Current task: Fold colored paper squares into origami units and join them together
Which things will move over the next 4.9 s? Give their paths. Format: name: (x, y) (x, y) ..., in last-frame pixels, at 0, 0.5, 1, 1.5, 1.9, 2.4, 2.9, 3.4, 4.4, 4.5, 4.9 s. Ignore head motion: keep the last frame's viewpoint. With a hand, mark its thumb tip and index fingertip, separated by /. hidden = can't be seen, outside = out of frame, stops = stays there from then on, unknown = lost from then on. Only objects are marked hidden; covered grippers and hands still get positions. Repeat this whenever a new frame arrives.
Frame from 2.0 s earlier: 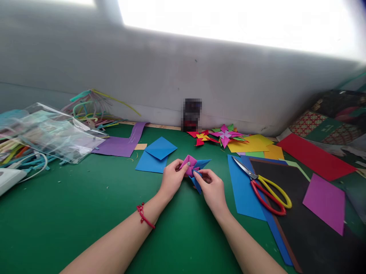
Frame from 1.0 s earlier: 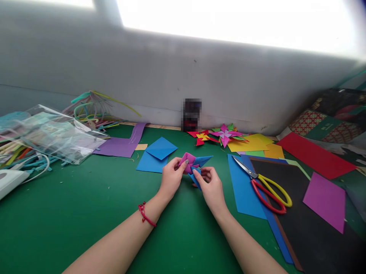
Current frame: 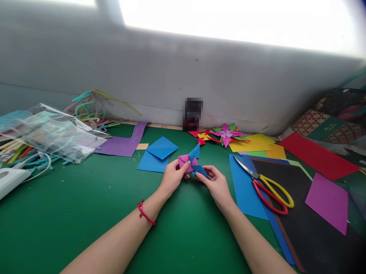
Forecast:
left hand: (191, 163)/(190, 166) (192, 162)/(191, 166) (193, 165)/(194, 165) (194, 167)/(195, 167) (194, 167)/(194, 166) (194, 166)/(195, 166) (193, 168)/(193, 172) (195, 169)/(195, 174) (194, 167)/(198, 165) stops

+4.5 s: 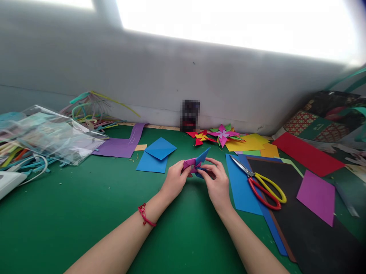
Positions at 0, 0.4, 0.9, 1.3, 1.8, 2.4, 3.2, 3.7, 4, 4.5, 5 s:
pink and blue origami piece: (195, 164) (195, 165) (196, 166) (194, 164) (191, 162) (192, 163) (202, 180) (193, 188) (192, 200) (191, 207) (191, 207)
left hand: (192, 166)/(196, 163) (192, 167)/(196, 165) (194, 169)/(199, 165) (195, 169)/(197, 167) (192, 164)/(191, 166) (195, 168)/(194, 163) (188, 176)/(200, 171) (189, 184)/(191, 185) (191, 193)/(193, 194) (192, 197)/(186, 205) (192, 200)/(185, 206)
right hand: (203, 170)/(200, 169) (203, 171)/(198, 171) (203, 170)/(199, 171) (202, 170)/(198, 170) (201, 170)/(199, 171) (201, 170)/(201, 166) (218, 168)/(201, 171) (202, 188)/(198, 178) (210, 195)/(205, 190) (203, 204)/(200, 202) (202, 206)/(204, 204)

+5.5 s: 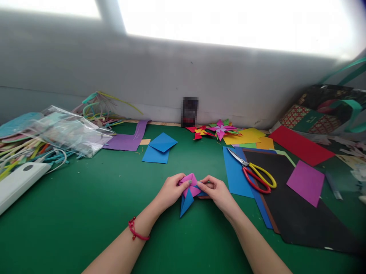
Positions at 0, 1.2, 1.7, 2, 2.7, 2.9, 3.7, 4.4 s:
pink and blue origami piece: (190, 189) (190, 189) (190, 187) (184, 168) (193, 165) (199, 166) (197, 169) (198, 171)
left hand: (190, 182)/(187, 187) (191, 182)/(186, 188) (190, 179)/(188, 184) (183, 166)/(181, 165) (194, 168)/(192, 167) (196, 169)/(196, 172) (194, 167)/(193, 175) (195, 170)/(193, 177)
right hand: (200, 183)/(201, 185) (197, 184)/(194, 188) (198, 177)/(192, 181) (218, 164)/(206, 164) (200, 168)/(197, 170) (202, 165)/(201, 175) (200, 165)/(199, 171) (199, 169)/(201, 173)

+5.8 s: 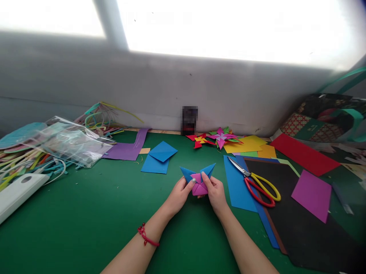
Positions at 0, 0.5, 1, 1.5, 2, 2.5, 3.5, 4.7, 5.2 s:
pink and blue origami piece: (198, 182) (200, 181) (200, 182) (199, 184) (198, 188) (197, 190) (196, 184) (218, 163) (218, 163)
flat blue paper square: (155, 164) (155, 164) (155, 164) (155, 164) (155, 164) (155, 164) (155, 164) (151, 163) (148, 160)
left hand: (195, 179)/(199, 177) (195, 179)/(192, 189) (195, 182)/(190, 195) (196, 183)/(193, 195) (195, 183)/(195, 196) (199, 186)/(201, 195) (188, 174)/(194, 187) (171, 169)/(172, 165) (171, 168)/(171, 156)
right hand: (203, 175)/(202, 185) (203, 175)/(202, 181) (201, 179)/(200, 181) (200, 180)/(200, 183) (201, 179)/(197, 189) (199, 179)/(192, 189) (202, 176)/(206, 192) (217, 171)/(209, 174) (217, 172)/(214, 165)

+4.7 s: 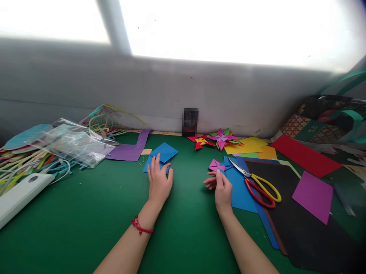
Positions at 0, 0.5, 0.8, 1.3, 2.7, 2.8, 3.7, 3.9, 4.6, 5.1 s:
creased blue paper square: (164, 152) (169, 148) (203, 170) (196, 175) (193, 168) (194, 170) (195, 174) (197, 177) (194, 175) (194, 175)
left hand: (172, 169)/(173, 166) (172, 169)/(172, 157) (192, 192)/(204, 189) (189, 184)/(193, 175) (185, 174)/(183, 175) (186, 175)/(182, 164) (192, 179)/(193, 188) (192, 181)/(193, 189) (193, 183)/(193, 189) (193, 185)/(191, 193)
right hand: (217, 172)/(209, 174) (217, 172)/(214, 166) (210, 172)/(209, 179) (205, 175)/(204, 179) (204, 176)/(202, 175) (202, 177)/(201, 177) (204, 174)/(200, 179) (196, 181)/(193, 188) (204, 174)/(195, 186) (208, 173)/(204, 190)

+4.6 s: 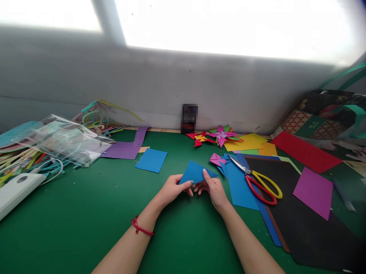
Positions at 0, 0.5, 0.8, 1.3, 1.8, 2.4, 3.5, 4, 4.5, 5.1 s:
creased blue paper square: (194, 173) (194, 173) (194, 174) (195, 175) (194, 175) (199, 169) (198, 173) (195, 182) (194, 181) (204, 170)
left hand: (193, 181)/(193, 188) (193, 183)/(191, 191) (194, 184)/(192, 193) (195, 186)/(195, 194) (194, 185)/(197, 191) (192, 176)/(199, 188) (194, 180)/(195, 188) (193, 181)/(194, 185) (192, 180)/(193, 182) (195, 180)/(202, 192)
right hand: (205, 172)/(195, 184) (208, 170)/(204, 188) (210, 169)/(204, 183) (210, 169)/(206, 179) (209, 169)/(204, 180) (210, 168)/(203, 183) (207, 170)/(205, 189) (216, 168)/(198, 173) (204, 173)/(203, 195) (212, 168)/(208, 188)

